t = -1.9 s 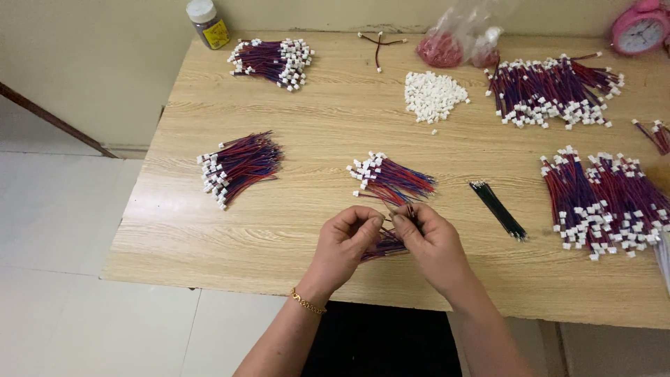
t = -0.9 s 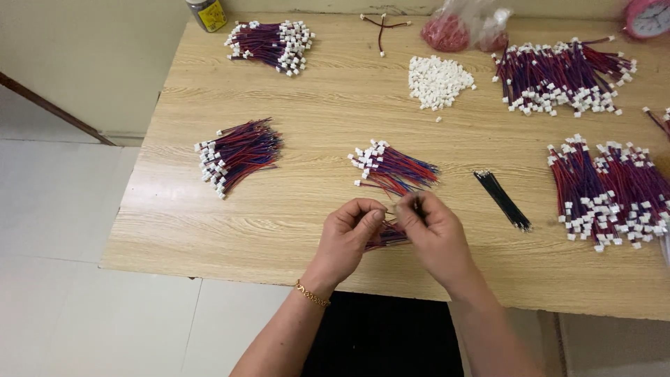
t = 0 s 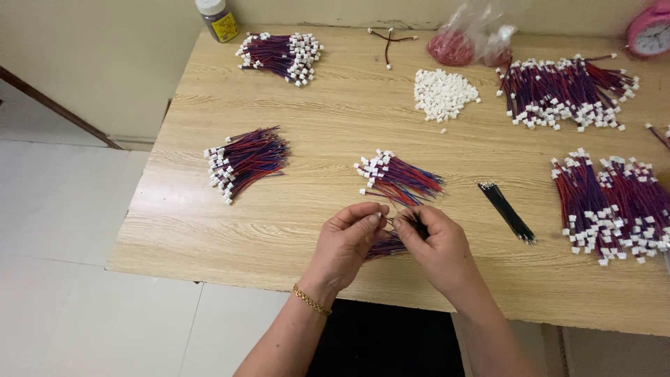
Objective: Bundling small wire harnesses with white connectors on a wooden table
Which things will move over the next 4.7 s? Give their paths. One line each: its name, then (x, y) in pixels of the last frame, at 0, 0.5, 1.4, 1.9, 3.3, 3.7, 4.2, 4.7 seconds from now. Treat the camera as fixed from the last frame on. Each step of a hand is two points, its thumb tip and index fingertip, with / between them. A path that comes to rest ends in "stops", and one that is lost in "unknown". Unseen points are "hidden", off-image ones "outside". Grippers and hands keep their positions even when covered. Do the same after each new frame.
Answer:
small bunch of black wires: (418, 224) (410, 224) (442, 201) (416, 210) (411, 223) (411, 224) (410, 224) (408, 220)
red-blue wire harness with white connector: (385, 196) (385, 196) (385, 196) (381, 197) (386, 227) stops
left hand: (378, 217)/(379, 206) (376, 221)/(378, 209) (370, 222)/(371, 212) (359, 198)/(356, 191) (373, 220)/(378, 214) (375, 222)/(380, 215) stops
right hand: (399, 224)/(398, 221) (395, 219)/(395, 220) (441, 194)/(426, 205) (413, 215)/(409, 215) (394, 223)/(395, 221) (395, 225)/(398, 228) (395, 225)/(398, 230) (391, 224)/(398, 223)

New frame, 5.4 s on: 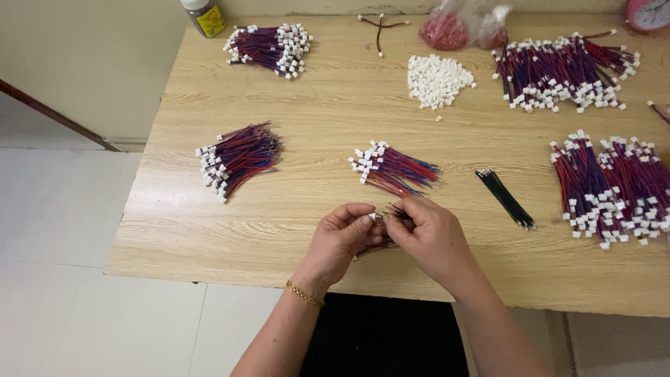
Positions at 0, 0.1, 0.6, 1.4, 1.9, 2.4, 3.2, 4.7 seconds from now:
small bunch of black wires: (403, 217) (403, 216) (399, 213) (396, 215) (437, 192) (439, 194) (390, 204) (396, 208)
red-blue wire harness with white connector: hidden hidden hidden hidden (388, 190) (390, 190) (376, 203) (378, 211)
left hand: (368, 219)/(371, 211) (369, 220)/(372, 211) (369, 222)/(371, 214) (368, 218)/(370, 212) (361, 212)/(364, 206) (369, 186)/(365, 180) (360, 204)/(361, 194) (366, 209)/(369, 200)
right hand: (385, 218)/(393, 220) (386, 220)/(392, 221) (384, 217)/(389, 218) (382, 214)/(384, 216) (425, 189)/(420, 193) (426, 194)/(423, 186) (377, 204)/(378, 198) (384, 207)/(388, 208)

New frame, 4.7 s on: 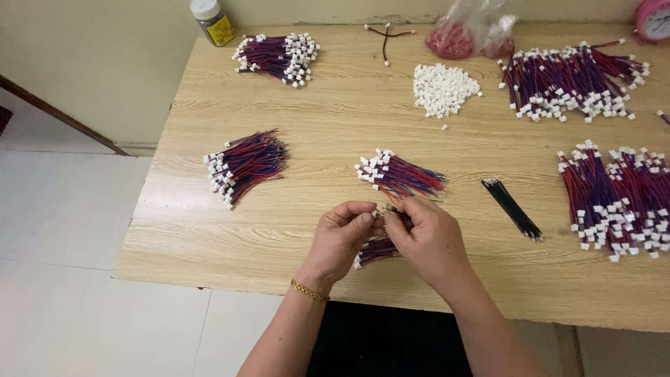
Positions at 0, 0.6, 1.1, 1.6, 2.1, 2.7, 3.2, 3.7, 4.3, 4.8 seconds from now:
small bunch of black wires: (402, 217) (400, 211) (434, 199) (424, 209) (422, 212) (411, 219) (412, 219) (400, 216) (448, 196) (422, 213)
red-blue wire harness with white connector: hidden hidden (396, 196) (394, 194) (388, 199) (391, 220) (391, 222) (386, 221) (392, 219) (392, 219)
left hand: (371, 217)/(374, 208) (375, 219)/(377, 210) (372, 186)/(372, 178) (372, 186)/(372, 180) (368, 205)/(367, 194) (377, 216)/(379, 209) (379, 218)/(380, 211) (380, 219)/(382, 212) (373, 195)/(372, 188) (376, 196)/(371, 188)
right hand: (390, 215)/(393, 216) (387, 211)/(391, 213) (431, 202)/(428, 203) (407, 207)/(408, 205) (404, 205)/(402, 204) (395, 217)/(398, 212) (397, 218)/(397, 216) (390, 217)/(393, 213) (439, 189)/(436, 191) (411, 211)/(407, 210)

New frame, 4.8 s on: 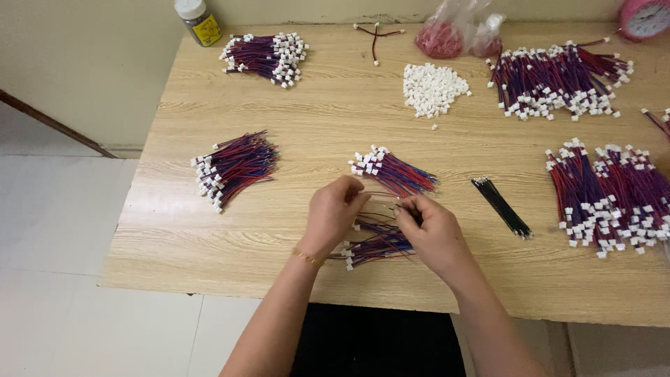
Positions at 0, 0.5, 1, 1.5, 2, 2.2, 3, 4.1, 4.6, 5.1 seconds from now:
small bunch of black wires: (412, 213) (398, 215) (398, 223) (399, 221) (398, 221) (394, 222) (422, 200) (412, 216) (409, 224) (408, 216)
red-blue wire harness with white connector: (385, 196) (377, 218) (373, 225) (375, 223) (377, 225) (377, 226) (381, 220) (381, 220) hidden hidden
red-blue wire harness with white connector: hidden hidden hidden hidden hidden (387, 190) (385, 185) (375, 191) (384, 219) (383, 223)
left hand: (366, 196)/(361, 188) (363, 216)/(366, 206) (361, 218)/(366, 210) (362, 218)/(367, 210) (366, 220)/(370, 211) (368, 221)/(372, 212) (364, 180)/(362, 174) (357, 193)/(355, 185) (377, 214)/(378, 206) (368, 217)/(375, 204)
right hand: (401, 211)/(397, 210) (382, 214)/(384, 209) (376, 222)/(380, 219) (380, 222)/(386, 220) (381, 221)/(385, 218) (377, 221)/(380, 220) (413, 201)/(413, 202) (397, 214)/(395, 210) (387, 221)/(384, 220) (393, 218)/(393, 211)

